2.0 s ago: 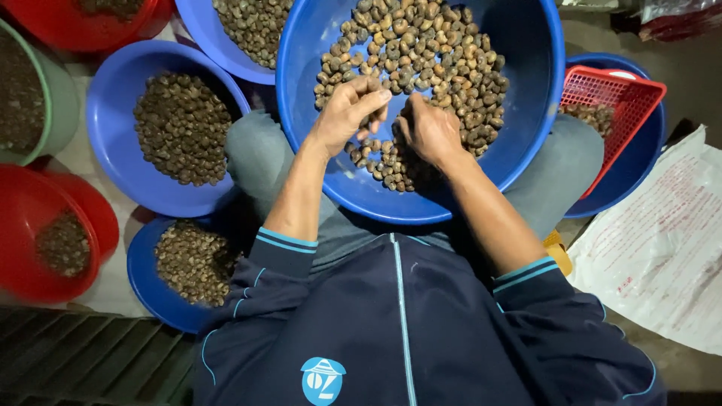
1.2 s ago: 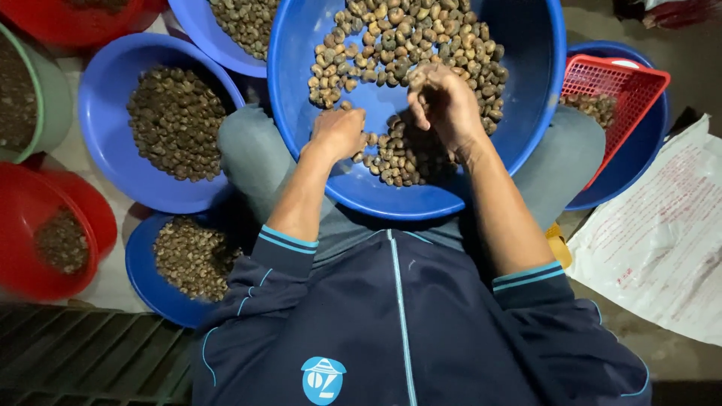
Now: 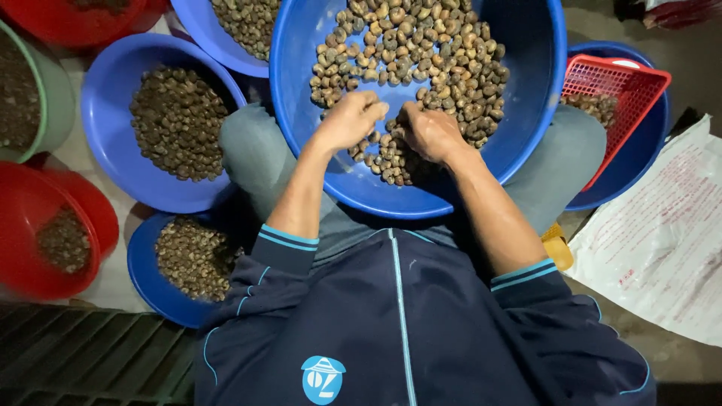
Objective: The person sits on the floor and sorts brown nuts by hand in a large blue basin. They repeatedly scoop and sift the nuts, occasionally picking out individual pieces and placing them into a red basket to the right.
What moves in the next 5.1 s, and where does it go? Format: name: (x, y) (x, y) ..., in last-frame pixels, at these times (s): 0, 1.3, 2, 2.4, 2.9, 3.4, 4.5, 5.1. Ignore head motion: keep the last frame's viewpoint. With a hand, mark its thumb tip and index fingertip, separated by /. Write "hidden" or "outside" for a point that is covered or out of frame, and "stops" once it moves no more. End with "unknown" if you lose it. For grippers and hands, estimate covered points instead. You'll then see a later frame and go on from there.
handful of brown nuts: hidden hidden (372, 133) (373, 130) (428, 110) (643, 139) hidden hidden
left hand: (382, 105)/(377, 121) (377, 119)/(372, 114) (375, 91)/(377, 90) (391, 103)/(398, 103) (351, 68)/(360, 68) (363, 100)/(365, 77) (357, 133)/(356, 125) (362, 135)/(360, 134)
right hand: (401, 133)/(410, 123) (400, 130)/(396, 122) (374, 103)/(373, 121) (381, 87)/(373, 113) (435, 72)/(419, 97) (687, 123)/(662, 129) (499, 99)/(495, 90) (385, 145)/(389, 137)

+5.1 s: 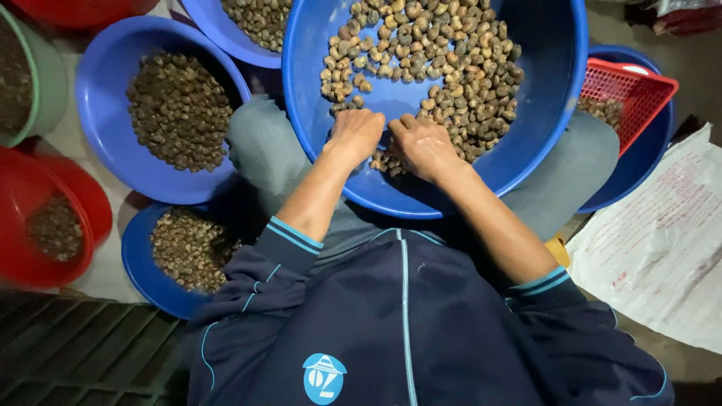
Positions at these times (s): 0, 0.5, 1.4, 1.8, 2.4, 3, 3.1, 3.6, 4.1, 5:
handful of brown nuts: hidden hidden hidden hidden (424, 118) (435, 113) (437, 112) (447, 107) (443, 111) (436, 118)
left hand: (371, 131)/(369, 129) (366, 138)/(364, 134) (367, 92)/(358, 96) (353, 113)/(355, 112) (375, 108)/(365, 102) (382, 68)/(388, 83) (381, 77)/(392, 79) (386, 112)/(384, 110) (390, 117)/(386, 105) (385, 70)/(392, 79)
right hand: (396, 143)/(400, 134) (397, 139)/(401, 133) (373, 156)/(373, 135) (375, 157)/(378, 133) (410, 102)/(415, 102) (383, 162)/(383, 148) (389, 150)/(387, 138) (451, 89)/(450, 86) (418, 111)/(422, 111) (423, 92)/(421, 99)

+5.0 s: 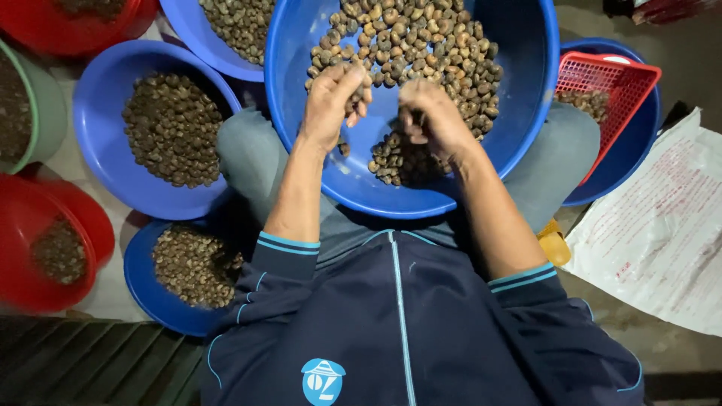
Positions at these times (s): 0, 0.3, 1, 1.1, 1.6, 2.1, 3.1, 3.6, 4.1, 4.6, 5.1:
handful of brown nuts: (417, 118) (440, 103) hidden hidden hidden hidden (430, 100) (426, 102) (421, 104) (417, 106) (412, 109)
left hand: (363, 75)/(370, 83) (392, 120)/(391, 119) (389, 107)/(379, 104) (391, 92)/(383, 98) (378, 77)/(378, 72) (370, 93)/(363, 77) (380, 85)/(376, 80) (383, 97)/(376, 84) (377, 102)/(369, 85) (403, 74)/(399, 64) (433, 104)/(430, 90)
right hand: (402, 93)/(402, 101) (448, 62)/(440, 90) (414, 128)/(413, 116) (413, 124)/(412, 116) (408, 97)/(405, 114) (407, 76)/(424, 79) (425, 71)/(424, 75) (390, 104)/(398, 90) (392, 101)/(400, 95) (417, 77)/(404, 77) (409, 76)/(392, 88)

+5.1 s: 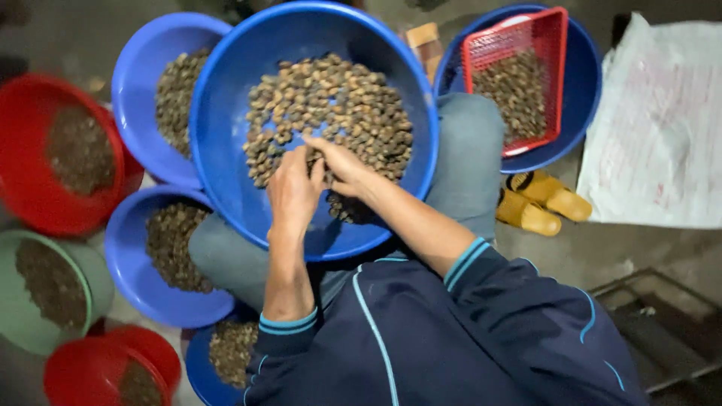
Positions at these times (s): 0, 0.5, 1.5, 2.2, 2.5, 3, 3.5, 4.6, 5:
handful of brown nuts: (318, 167) (321, 152) (528, 88) hidden hidden hidden hidden hidden hidden
left hand: (318, 162)/(311, 152) (313, 151)/(310, 141) (282, 192)/(273, 186) (327, 216)/(323, 198) (321, 202)/(326, 187) (288, 185)/(296, 173) (303, 174)/(301, 190) (272, 171)/(281, 177) (280, 162)/(292, 171)
right hand: (310, 141)/(307, 153) (322, 118)/(310, 132) (542, 49)/(538, 45) (378, 216)/(364, 191) (360, 185)/(347, 173) (334, 158)/(332, 153) (334, 193)/(338, 181) (327, 186)/(322, 176) (321, 177)/(324, 169)

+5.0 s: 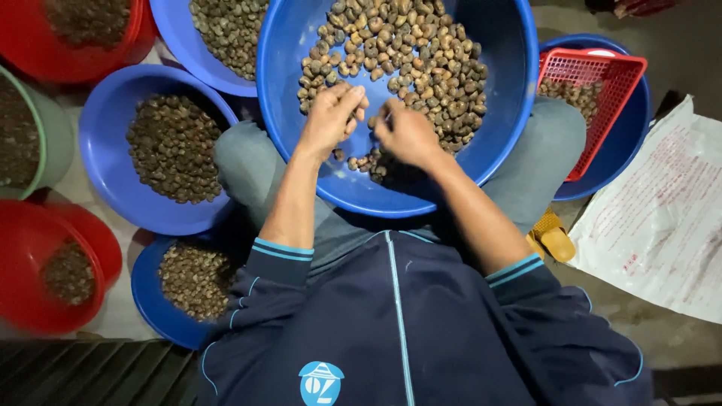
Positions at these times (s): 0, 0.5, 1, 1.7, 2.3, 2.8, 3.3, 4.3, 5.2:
handful of brown nuts: hidden hidden hidden hidden (442, 102) (440, 102) (438, 102) hidden (470, 90)
left hand: (358, 90)/(365, 104) (373, 128)/(365, 114) (378, 99)/(374, 102) (377, 84)/(377, 83) (389, 137)/(384, 124) (384, 95)/(378, 99) (395, 91)/(389, 103) (395, 89)/(392, 89) (403, 148)/(400, 131)
right hand: (382, 124)/(386, 117) (414, 76)/(413, 99) (391, 133)/(393, 121) (387, 129)/(395, 116) (447, 60)/(434, 85) (400, 123)/(400, 107) (445, 70)/(428, 75) (413, 121)/(416, 114) (489, 57)/(472, 68)

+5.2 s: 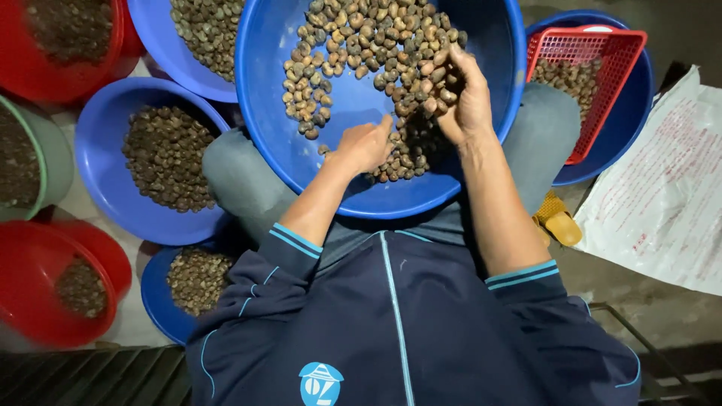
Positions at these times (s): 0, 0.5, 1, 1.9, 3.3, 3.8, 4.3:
handful of brown nuts: (443, 83) (432, 93) (386, 114) (628, 80) hidden hidden hidden
left hand: (387, 145)/(383, 129) (382, 123)/(371, 119) (405, 113)/(395, 105) (322, 109)/(320, 85) (328, 130)/(329, 116) (327, 126)/(330, 110) (335, 109)/(327, 111)
right hand: (459, 49)/(444, 61) (447, 59)/(425, 75) (404, 79)/(385, 95) (675, 54)/(641, 55) (407, 117)/(404, 105) (365, 137)/(365, 131) (354, 115)/(356, 109)

